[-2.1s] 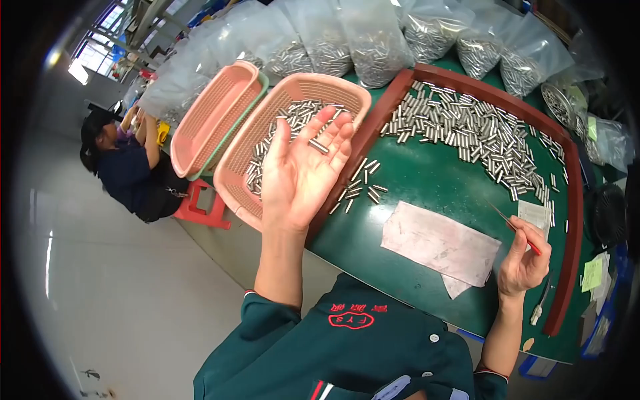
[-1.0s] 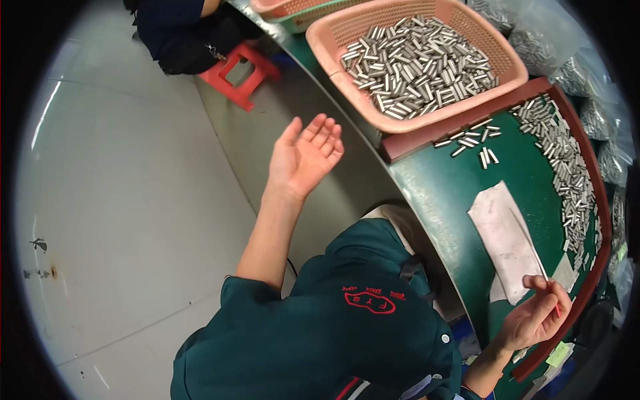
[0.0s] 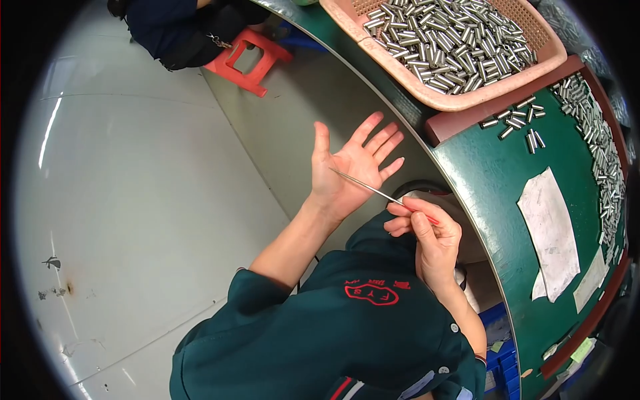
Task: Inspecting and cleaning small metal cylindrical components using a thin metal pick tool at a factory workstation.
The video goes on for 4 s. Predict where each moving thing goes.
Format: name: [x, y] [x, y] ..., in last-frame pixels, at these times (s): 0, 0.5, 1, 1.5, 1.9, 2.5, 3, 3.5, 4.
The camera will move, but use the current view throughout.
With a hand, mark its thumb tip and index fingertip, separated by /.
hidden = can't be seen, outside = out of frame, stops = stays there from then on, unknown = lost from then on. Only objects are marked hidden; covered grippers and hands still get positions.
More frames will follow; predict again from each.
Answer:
thin metal file with red handle: [385, 196] [393, 196] [395, 195] [395, 198] [406, 198] [413, 182] [414, 182] [407, 183] [465, 235]
right hand: [413, 214]/[401, 198] [422, 212]/[411, 199] [422, 213]/[412, 199] [419, 216]/[411, 201] [423, 222]/[421, 206] [416, 203]/[418, 189] [416, 201]/[419, 187] [412, 204]/[414, 191] [465, 267]/[481, 252]

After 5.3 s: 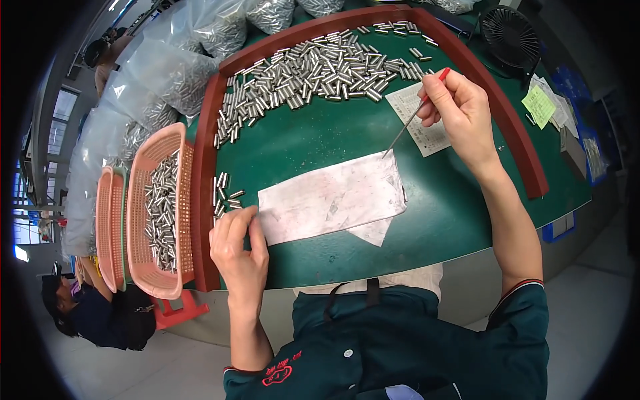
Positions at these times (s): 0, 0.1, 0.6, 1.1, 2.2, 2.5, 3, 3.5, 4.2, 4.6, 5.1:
thin metal file with red handle: [415, 113] [415, 112] [421, 113] [440, 50] [424, 103] [418, 100] [373, 92] [336, 126] [332, 132] [339, 135] [328, 132]
small metal cylinder: hidden hidden hidden hidden [287, 84] [283, 79] [273, 113] [284, 118] [296, 123] [305, 126] [299, 120]
left hand: [248, 221]/[249, 213] [250, 225]/[252, 217] [255, 234]/[260, 220] [255, 171]/[252, 159] [292, 93]/[281, 85] [280, 90]/[274, 78] [269, 116]/[271, 101] [276, 120]/[273, 119] [286, 126]/[285, 129] [297, 128]/[294, 131] [294, 126]/[290, 126]
right hand: [423, 78]/[420, 98] [416, 83]/[417, 99] [429, 89]/[424, 98] [438, 48]/[436, 41] [410, 105]/[416, 98] [409, 102]/[414, 97] [353, 93]/[357, 86] [341, 147]/[345, 124] [333, 151]/[339, 137] [331, 154]/[346, 136] [332, 149]/[331, 136]

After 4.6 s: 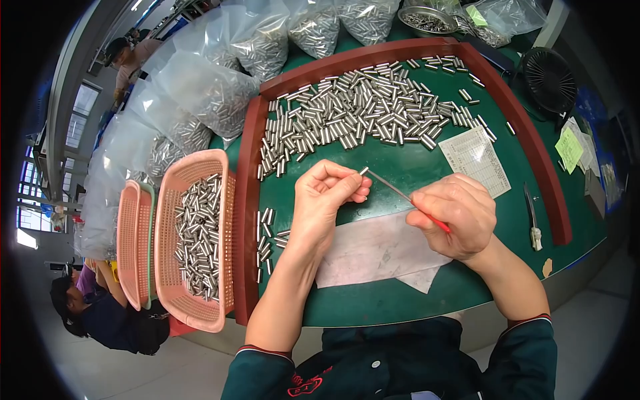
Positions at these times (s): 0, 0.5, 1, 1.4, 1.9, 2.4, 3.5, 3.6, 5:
thin metal file with red handle: [409, 200] [398, 194] [421, 198] [418, 197] [401, 192] [417, 204] [408, 228] [408, 223] [419, 189]
right hand: [399, 218]/[417, 202] [399, 210]/[403, 201] [411, 220]/[426, 201] [408, 218]/[426, 201] [395, 214]/[404, 201] [405, 236]/[420, 212] [395, 254]/[415, 232] [397, 252]/[418, 230] [410, 201]/[429, 188]

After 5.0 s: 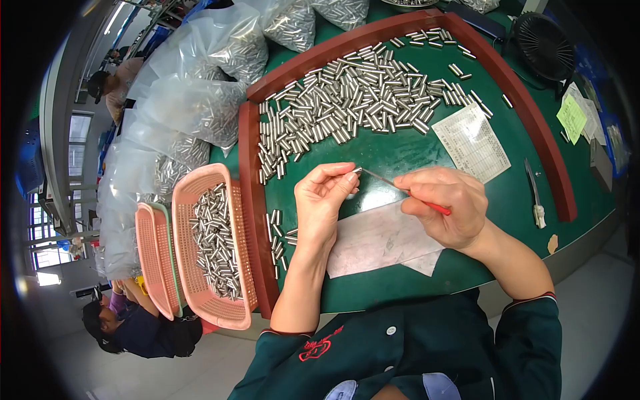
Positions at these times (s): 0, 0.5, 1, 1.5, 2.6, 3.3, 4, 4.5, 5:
thin metal file with red handle: [405, 190] [414, 209] [413, 184] [397, 186] [433, 158] [413, 164] [420, 155] stops
small metal cylinder: [356, 172] [355, 173] [350, 170] [347, 166] [353, 172] [325, 226] [301, 273] stops
left hand: [352, 177]/[350, 167] [348, 175]/[346, 166] [337, 169]/[344, 167] [338, 169]/[343, 163] [340, 172]/[348, 169] [319, 248]/[313, 246] [288, 267]/[300, 274] [295, 267]/[307, 284] [293, 266]/[306, 282]
right hand: [398, 202]/[414, 189] [400, 221]/[413, 201] [403, 200]/[422, 182] [389, 205]/[404, 190] [448, 156]/[452, 152] [440, 155]/[437, 146] [448, 144]/[442, 137] [451, 142]/[444, 140] [446, 146]/[441, 143]

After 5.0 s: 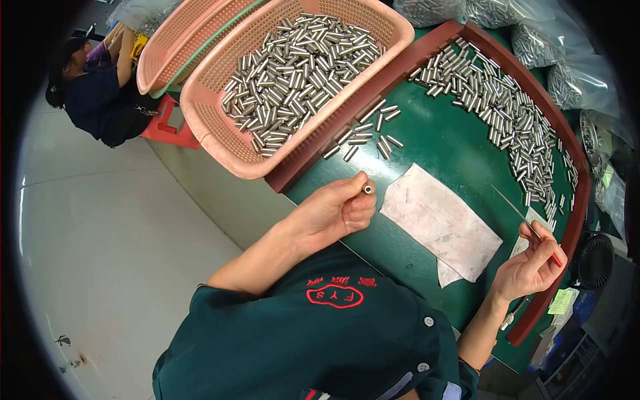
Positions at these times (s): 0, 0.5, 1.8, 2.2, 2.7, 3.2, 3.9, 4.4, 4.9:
thin metal file with red handle: [528, 224] [524, 226] [529, 225] [545, 232] stops
small metal cylinder: [367, 188] [369, 191] [440, 168] [497, 165] [485, 161] [490, 173] hidden hidden hidden
left hand: [362, 172]/[359, 199] [363, 173]/[363, 198] [430, 159]/[437, 160] [488, 162]/[489, 155] [479, 153]/[481, 159] [485, 166]/[487, 164] [452, 106]/[470, 101] [451, 79]/[454, 76] [456, 111]/[454, 99]

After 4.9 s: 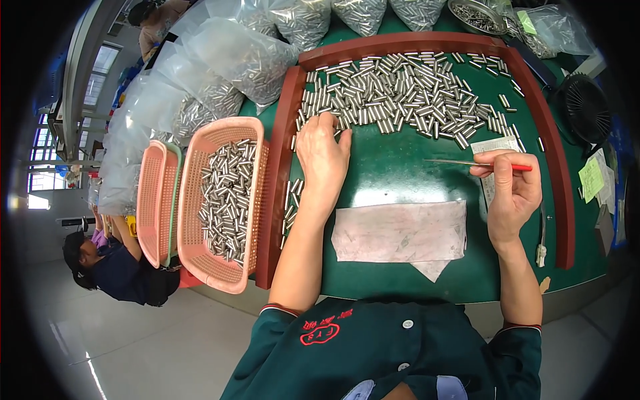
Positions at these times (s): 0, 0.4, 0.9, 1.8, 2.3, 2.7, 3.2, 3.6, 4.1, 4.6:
thin metal file with red handle: [478, 164] [478, 164] [486, 174] [447, 201] [454, 198] [446, 193] [432, 211] [445, 204] [443, 204] [444, 212]
small metal cylinder: hidden [328, 131] [378, 160] [400, 175] [398, 175] [393, 171] [395, 172] [390, 166] [400, 175] [389, 169]
left hand: [345, 134]/[333, 129] [332, 126]/[326, 124] [371, 156]/[375, 146] [396, 180]/[388, 169] [396, 181]/[382, 168] [394, 178]/[378, 162] [392, 176]/[381, 158] [388, 171]/[378, 148] [396, 180]/[386, 154] [392, 175]/[383, 159]
right hand: [497, 159]/[496, 158] [497, 159]/[495, 160] [500, 178]/[503, 172] [440, 219]/[455, 204] [442, 206]/[463, 197] [438, 200]/[449, 192] [426, 234]/[438, 224] [442, 218]/[451, 208] [439, 212]/[446, 201] [443, 229]/[448, 221]

